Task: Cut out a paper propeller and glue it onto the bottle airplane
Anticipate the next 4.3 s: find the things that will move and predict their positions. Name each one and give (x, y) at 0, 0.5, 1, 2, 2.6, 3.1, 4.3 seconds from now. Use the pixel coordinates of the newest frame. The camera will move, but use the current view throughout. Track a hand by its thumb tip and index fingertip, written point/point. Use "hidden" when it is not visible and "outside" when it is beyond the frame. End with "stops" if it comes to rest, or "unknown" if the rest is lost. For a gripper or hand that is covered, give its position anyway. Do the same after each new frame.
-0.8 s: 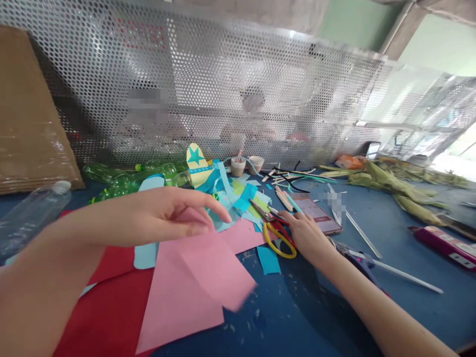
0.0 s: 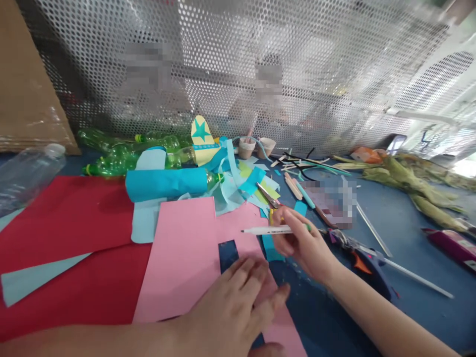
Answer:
pink paper strip: (274, 307) (270, 295) (270, 294) (271, 294) (271, 294) (272, 295) (273, 297)
white marker with green end: (274, 230) (275, 233) (274, 244) (272, 245) (278, 243) (283, 242) (289, 240)
left hand: outside/(282, 287) (260, 320)/(274, 304) (262, 309)/(270, 300) (260, 308)/(269, 300) (259, 306)/(268, 305) (260, 308)/(268, 305) (260, 308)/(270, 299)
right hand: (278, 209)/(275, 225) (262, 224)/(266, 232) (252, 239)/(267, 248) (248, 241)/(264, 247) (256, 235)/(272, 245) (264, 233)/(279, 243) (270, 236)/(282, 244)

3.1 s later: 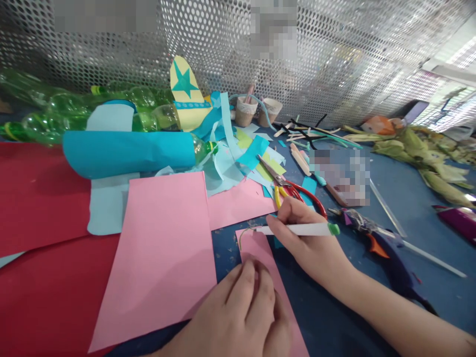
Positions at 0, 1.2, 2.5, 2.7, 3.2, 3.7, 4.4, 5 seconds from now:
pink paper strip: (279, 293) (279, 295) (275, 284) (282, 297) (284, 310) (317, 349) (278, 301) (279, 304)
white marker with green end: (296, 230) (305, 228) (309, 219) (309, 217) (309, 218) (324, 203) (295, 221) (291, 230)
left hand: (264, 311)/(273, 304) (263, 309)/(277, 298) (276, 322)/(280, 313) (273, 320)/(280, 307) (280, 318)/(292, 293) (295, 324)/outside (261, 263)/(264, 258) (285, 335)/(276, 268)
right hand: (269, 218)/(290, 232) (277, 222)/(294, 232) (288, 198)/(291, 212) (285, 197)/(291, 211) (287, 199)/(291, 212) (321, 173)/(293, 190) (265, 222)/(268, 213) (266, 218)/(279, 226)

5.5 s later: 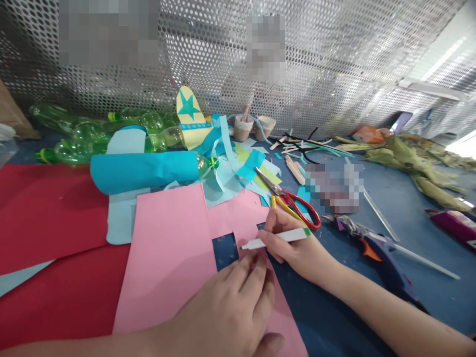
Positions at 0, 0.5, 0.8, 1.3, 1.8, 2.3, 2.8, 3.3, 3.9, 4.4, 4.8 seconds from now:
pink paper strip: (277, 302) (278, 303) (278, 304) (277, 305) (277, 306) (277, 305) (267, 285) (269, 296) (255, 282) (248, 280) (244, 282)
white marker with green end: (277, 239) (274, 238) (277, 235) (283, 234) (292, 235) (311, 224) (300, 223) (309, 208) hidden hidden hidden
left hand: (282, 334)/(274, 276) (282, 331)/(274, 276) (280, 332)/(273, 279) (279, 324)/(274, 275) (280, 322)/(275, 272) (279, 327)/(277, 276) (288, 336)/(284, 292) (275, 322)/(276, 291) (249, 279)/(233, 230) (229, 263)/(243, 220) (230, 267)/(253, 232)
right hand: (256, 231)/(271, 239) (254, 231)/(270, 238) (257, 228)/(271, 236) (265, 222)/(279, 233) (276, 227)/(289, 234) (288, 211)/(304, 225) (282, 209)/(289, 221) (291, 190)/(290, 203) (299, 193)/(290, 180) (280, 207)/(292, 205) (287, 205)/(292, 209)

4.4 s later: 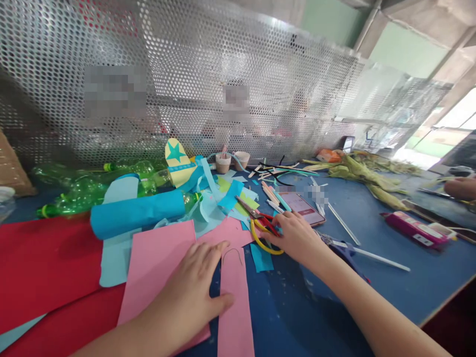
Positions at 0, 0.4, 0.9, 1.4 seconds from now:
pink paper strip: (237, 305) (232, 307) (231, 307) (229, 293)
left hand: (219, 291)/(229, 247) (219, 294)/(237, 257) (223, 286)/(240, 243) (236, 262)/(234, 252)
right hand: (261, 230)/(272, 227) (266, 228)/(271, 231) (242, 236)/(253, 239) (232, 256)/(247, 247)

